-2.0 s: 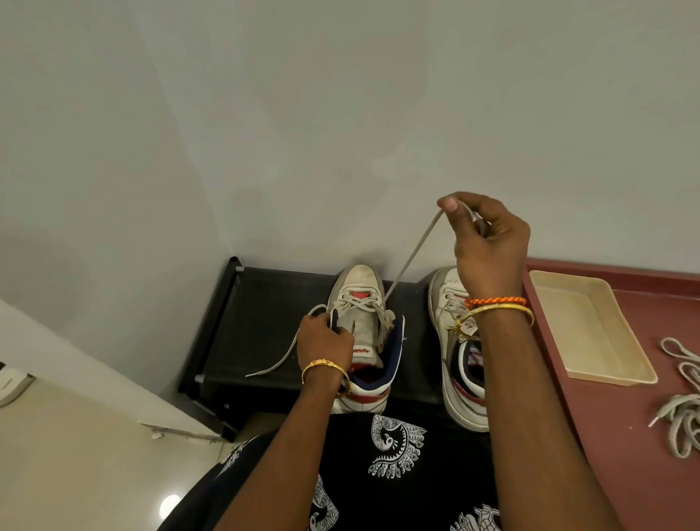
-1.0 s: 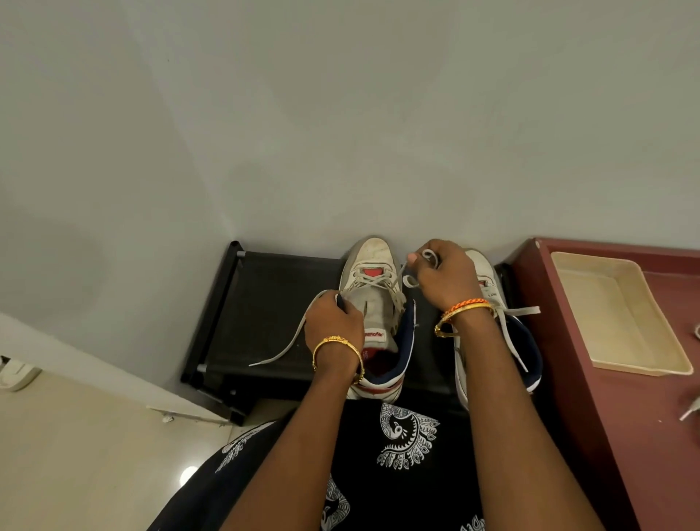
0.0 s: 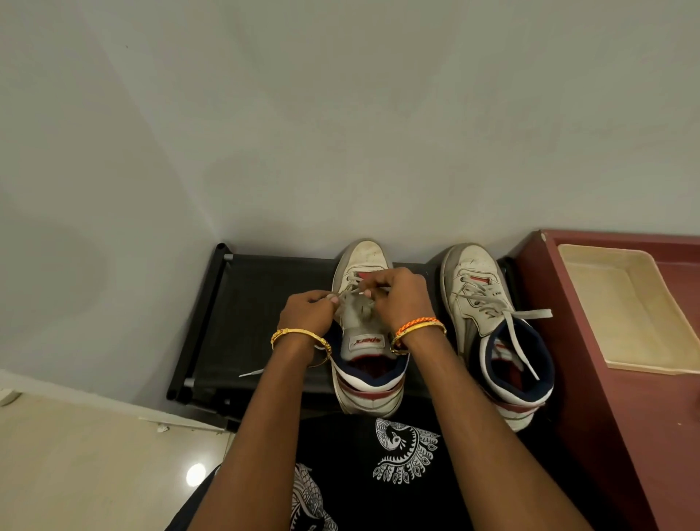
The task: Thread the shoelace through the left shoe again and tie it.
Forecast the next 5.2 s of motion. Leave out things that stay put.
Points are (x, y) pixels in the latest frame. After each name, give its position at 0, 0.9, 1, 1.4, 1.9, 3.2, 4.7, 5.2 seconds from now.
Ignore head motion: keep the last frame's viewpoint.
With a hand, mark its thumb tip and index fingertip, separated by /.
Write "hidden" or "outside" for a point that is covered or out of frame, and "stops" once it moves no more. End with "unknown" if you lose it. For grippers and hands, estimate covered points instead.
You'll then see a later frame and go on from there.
white shoelace: (355, 289) (350, 290) (349, 290) (348, 292) (332, 291) (320, 272) (315, 271) (338, 292)
left hand: (335, 300)/(343, 296) (330, 304)/(339, 295) (331, 304)/(338, 295) (332, 285)/(342, 304) (297, 281)/(303, 281) (272, 225)/(280, 228) (269, 231)/(276, 240) (329, 296)/(333, 295)
right hand: (369, 290)/(358, 286) (356, 291)/(356, 285) (356, 291)/(356, 286) (356, 292)/(352, 277) (373, 301)/(385, 272) (410, 286)/(401, 291) (393, 306)/(396, 293) (392, 271)/(393, 280)

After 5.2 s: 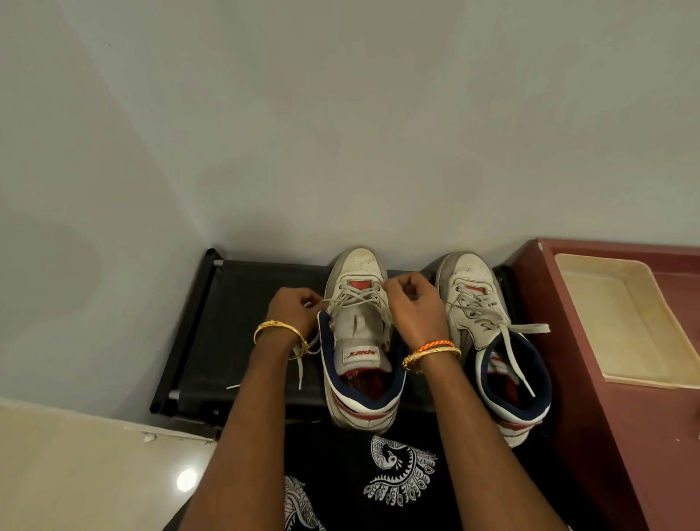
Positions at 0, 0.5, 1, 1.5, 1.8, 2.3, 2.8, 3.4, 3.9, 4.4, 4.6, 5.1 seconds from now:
white shoelace: (330, 301) (330, 303) (327, 281) (361, 291) (366, 297) (376, 300) (378, 298) (396, 297) (380, 303) (389, 296) (391, 291) (372, 300)
left hand: (322, 306)/(326, 304) (344, 232)/(366, 241) (240, 266)/(256, 262) (359, 273)/(363, 268) (355, 290)/(358, 287) (377, 299)/(375, 298) (390, 306)/(374, 296) (345, 321)/(333, 295) (342, 316)/(336, 305) (339, 316)/(333, 303) (342, 315)/(335, 301) (338, 309)/(331, 302)
right hand: (387, 281)/(387, 291) (330, 265)/(316, 256) (410, 266)/(410, 267) (357, 278)/(368, 277) (374, 311)/(375, 308) (396, 311)/(389, 310) (388, 302)/(388, 307) (460, 230)/(449, 227) (402, 284)/(399, 287) (432, 240)/(431, 232) (425, 227)/(420, 221) (408, 262)/(393, 258)

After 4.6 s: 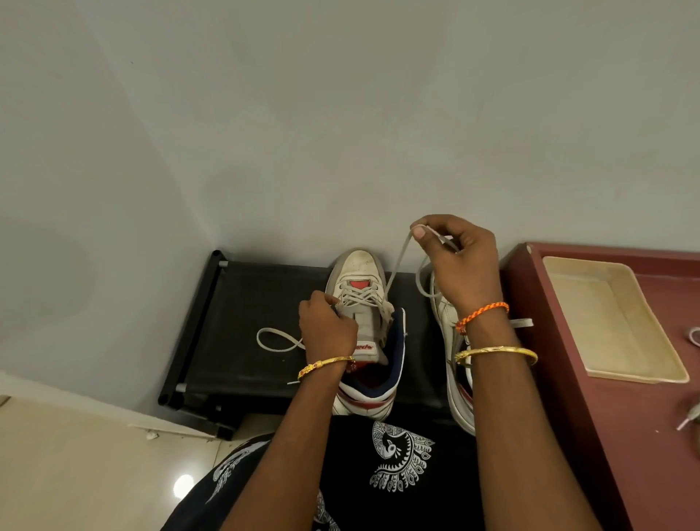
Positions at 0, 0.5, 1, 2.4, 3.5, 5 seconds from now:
white shoelace: (387, 288) (369, 296) (342, 300) (315, 314) (333, 304) (374, 305)
left hand: (341, 312)/(335, 299) (337, 306)/(331, 301) (329, 309)/(331, 312) (288, 253)/(296, 258) (311, 293)/(321, 300) (387, 300)/(386, 298)
right hand: (418, 229)/(414, 223) (403, 262)/(389, 258) (351, 294)/(348, 296) (379, 320)/(389, 299) (380, 322)/(391, 305) (394, 300)/(409, 275)

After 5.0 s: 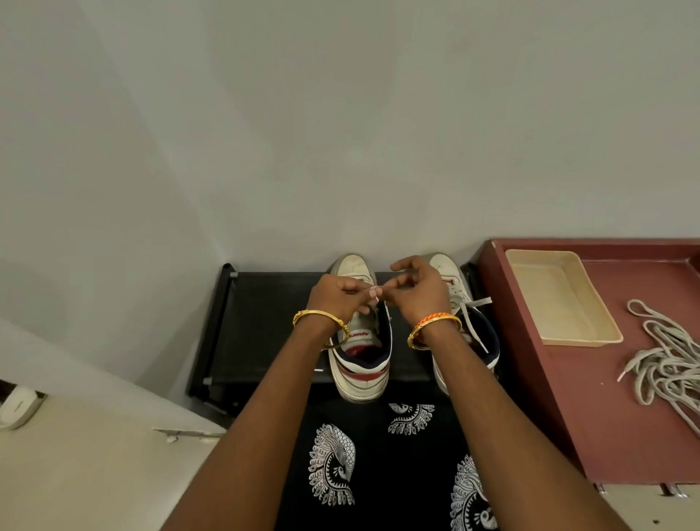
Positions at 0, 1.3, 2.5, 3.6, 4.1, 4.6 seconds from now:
white shoelace: (366, 296) (367, 296) (387, 289) (378, 300) (370, 298) (359, 295)
left hand: (376, 291)/(375, 290) (368, 294)/(364, 295) (400, 333)/(383, 343) (398, 334)/(383, 343) (351, 308)/(336, 297) (329, 309)/(334, 313)
right hand: (381, 291)/(392, 270) (381, 303)/(381, 305) (449, 174)/(441, 179) (411, 292)/(409, 297) (436, 296)/(422, 282) (374, 292)/(369, 306)

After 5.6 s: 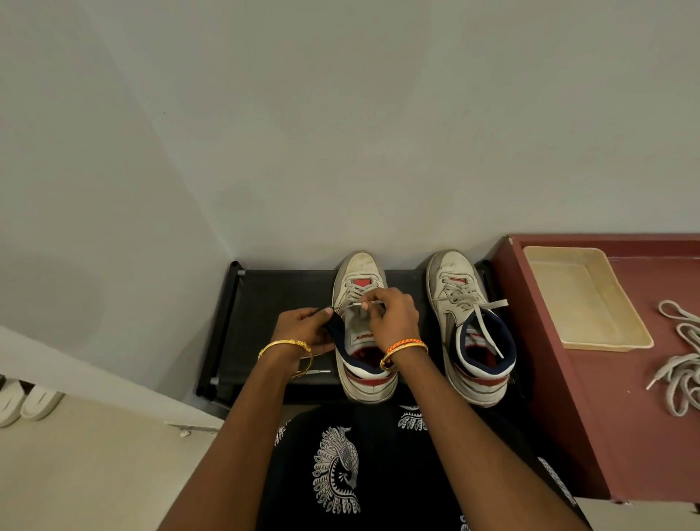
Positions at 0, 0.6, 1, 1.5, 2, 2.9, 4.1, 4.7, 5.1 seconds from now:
white shoelace: (358, 300) (353, 299) (356, 299) (353, 299) (348, 303) (330, 280) (343, 305) stops
left hand: (333, 315)/(331, 316) (321, 318)/(325, 320) (344, 303)/(339, 300) (335, 313)/(335, 310) (331, 312)/(337, 308) (270, 193)/(281, 186) (330, 314)/(326, 315) (327, 312)/(333, 318) (330, 300)/(327, 304)
right hand: (369, 303)/(361, 301) (362, 306)/(362, 298) (373, 304)/(369, 301) (356, 302)/(356, 294) (347, 301)/(349, 295) (377, 331)/(395, 301) (371, 326)/(394, 309) (371, 326)/(394, 311) (377, 320)/(391, 310)

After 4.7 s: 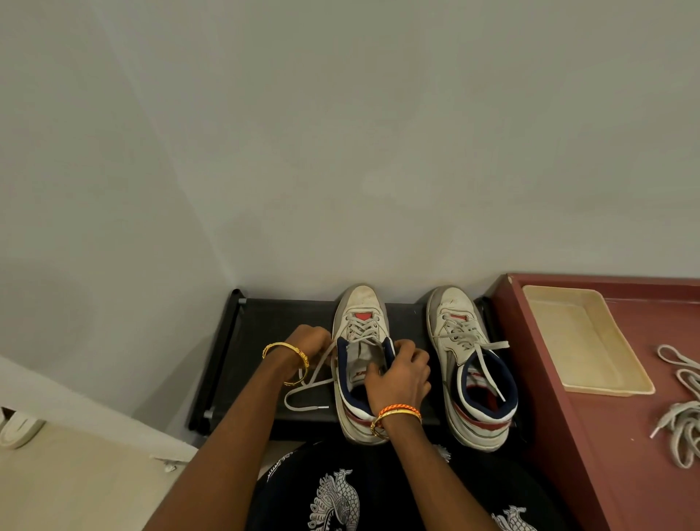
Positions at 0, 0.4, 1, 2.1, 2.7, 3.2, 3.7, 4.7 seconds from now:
white shoelace: (341, 339) (344, 337) (351, 337) (372, 331) (367, 330) (368, 330) (370, 330) (403, 334)
left hand: (329, 345)/(335, 352) (332, 334)/(329, 337) (362, 288)/(366, 272) (363, 324)/(365, 320) (372, 342)/(372, 339) (379, 344)/(379, 341) (381, 339)/(380, 337) (403, 374)/(390, 386)
right hand: (373, 361)/(395, 346) (378, 355)/(393, 345) (345, 309)/(341, 304) (393, 323)/(395, 326) (398, 337)/(392, 340) (396, 342)/(389, 342) (391, 343)/(387, 344) (467, 207)/(461, 210)

